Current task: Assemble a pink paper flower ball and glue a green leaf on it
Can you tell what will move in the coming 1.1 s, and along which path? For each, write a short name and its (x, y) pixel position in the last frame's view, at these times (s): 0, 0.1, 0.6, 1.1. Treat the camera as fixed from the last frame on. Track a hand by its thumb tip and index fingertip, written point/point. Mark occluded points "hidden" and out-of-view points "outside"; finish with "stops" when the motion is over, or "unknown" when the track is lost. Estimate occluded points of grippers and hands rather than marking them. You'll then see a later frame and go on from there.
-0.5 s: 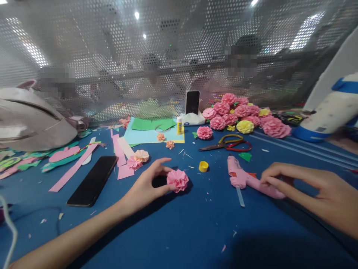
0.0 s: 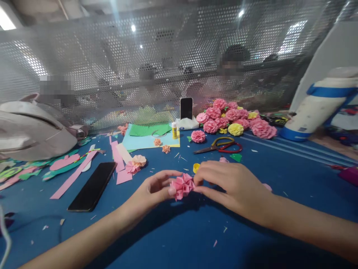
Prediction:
pink folded paper flower ball: (182, 187) (180, 189) (172, 188) (169, 185)
left hand: (178, 187)/(183, 175) (177, 191)/(184, 177) (165, 185)/(177, 177) (162, 183)/(173, 175)
right hand: (194, 189)/(199, 189) (191, 185)/(197, 191) (196, 148)/(205, 165) (168, 162)/(176, 166)

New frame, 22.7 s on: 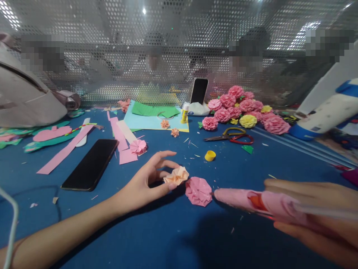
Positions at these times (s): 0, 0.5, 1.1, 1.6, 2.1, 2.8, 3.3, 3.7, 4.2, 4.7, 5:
pink folded paper flower ball: (199, 191) (199, 191) (199, 191) (199, 191) (199, 191) (200, 200) (200, 201) (200, 203) (199, 204) (197, 201) (193, 193)
peach folded paper flower: (177, 176) (180, 173) (187, 167) (213, 178) (218, 179) (213, 184) (209, 185) (210, 187) stops
pink hot glue gun: hidden hidden (273, 174) (260, 154) stops
left hand: (178, 182)/(177, 156) (181, 183)/(178, 153) (188, 175)/(183, 146) (216, 199)/(213, 167) (207, 187)/(215, 177) (202, 185)/(215, 186) (200, 187)/(212, 188) (200, 189)/(210, 192) (199, 189)/(209, 191) (201, 184)/(203, 174) (207, 189)/(201, 185)

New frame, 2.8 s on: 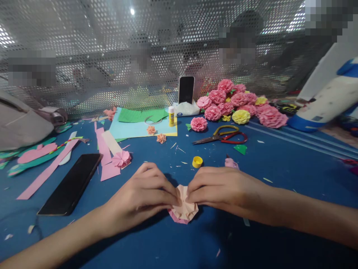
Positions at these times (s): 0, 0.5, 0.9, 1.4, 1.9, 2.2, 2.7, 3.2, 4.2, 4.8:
pink folded paper flower ball: (180, 217) (180, 217) (181, 220) (180, 219) (177, 217) (174, 207) (181, 196) (182, 195) (178, 187) (175, 189)
peach folded paper flower: (184, 204) (181, 204) (181, 206) (181, 206) (182, 207) (182, 207) (183, 213) (184, 215) (177, 207) (178, 210)
left hand: (172, 205)/(186, 207) (170, 207)/(182, 209) (170, 210)/(181, 213) (172, 209)/(181, 211) (172, 203)/(176, 191) (181, 207)/(178, 201) (179, 213)/(176, 186) (176, 216)/(175, 181) (177, 204)/(177, 193) (175, 203)/(178, 194)
right hand: (201, 202)/(189, 209) (195, 201)/(182, 210) (196, 200)/(187, 216) (197, 201)/(187, 219) (199, 209)/(192, 219) (194, 213)/(191, 220) (193, 230)/(188, 204) (182, 224)/(181, 196) (180, 213)/(178, 185) (185, 211)/(185, 198)

